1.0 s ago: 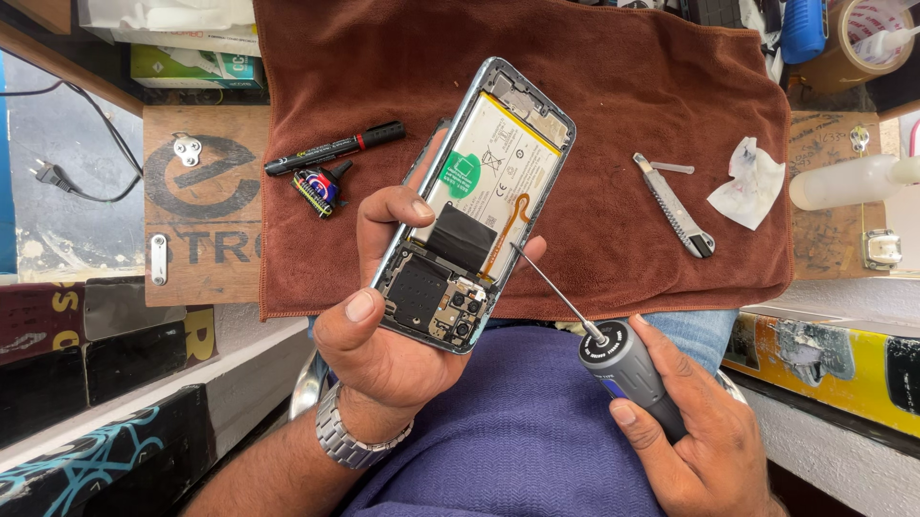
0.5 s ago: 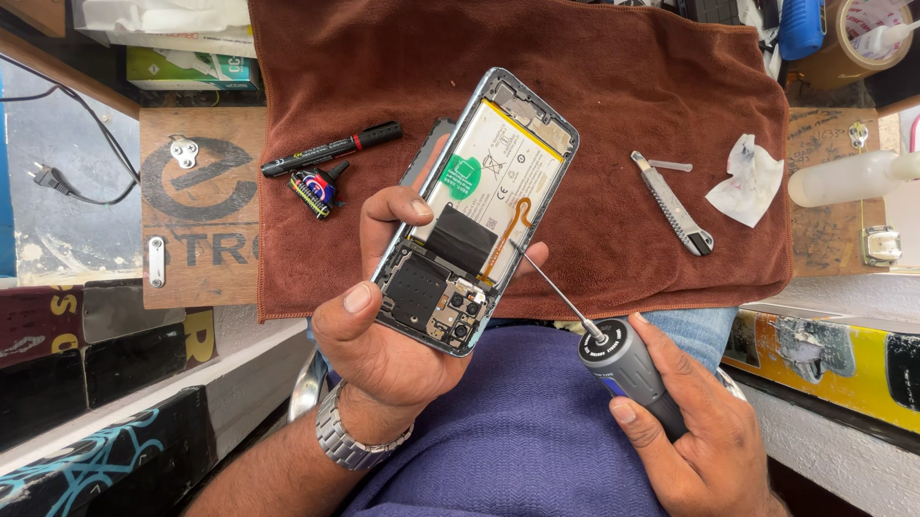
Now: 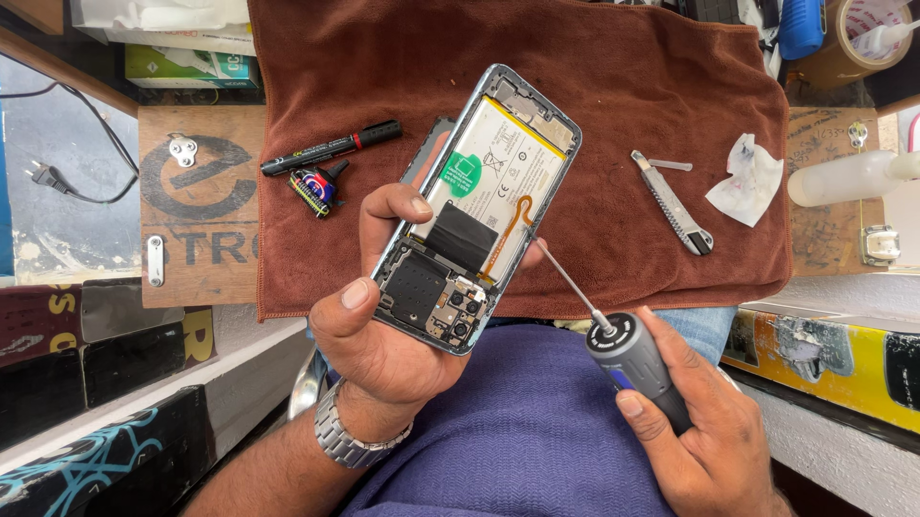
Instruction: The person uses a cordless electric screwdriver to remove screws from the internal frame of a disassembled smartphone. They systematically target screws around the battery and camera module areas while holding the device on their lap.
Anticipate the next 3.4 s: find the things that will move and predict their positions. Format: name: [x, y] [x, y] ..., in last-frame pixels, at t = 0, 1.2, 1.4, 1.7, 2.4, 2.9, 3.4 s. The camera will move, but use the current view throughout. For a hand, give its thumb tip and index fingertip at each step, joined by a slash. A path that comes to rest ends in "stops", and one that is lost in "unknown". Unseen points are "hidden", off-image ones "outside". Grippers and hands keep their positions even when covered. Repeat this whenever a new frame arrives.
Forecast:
opened smartphone with exposed battery: [476, 210] [483, 214] [489, 215] [497, 220] [505, 230] [572, 233] [601, 196]
gray cordless electric screwdriver: [625, 353] [632, 353] [633, 351] [635, 350] [663, 318] [658, 325] [643, 345]
left hand: [361, 283]/[421, 216] [364, 285]/[426, 222] [369, 290]/[433, 224] [374, 291]/[437, 219] [385, 259]/[451, 213] [550, 222]/[550, 206] [614, 233]/[620, 240]
right hand: [623, 393]/[645, 312] [632, 391]/[657, 314] [634, 391]/[656, 313] [636, 391]/[657, 313] [659, 353]/[682, 291] [626, 369]/[671, 285] [621, 392]/[655, 299]

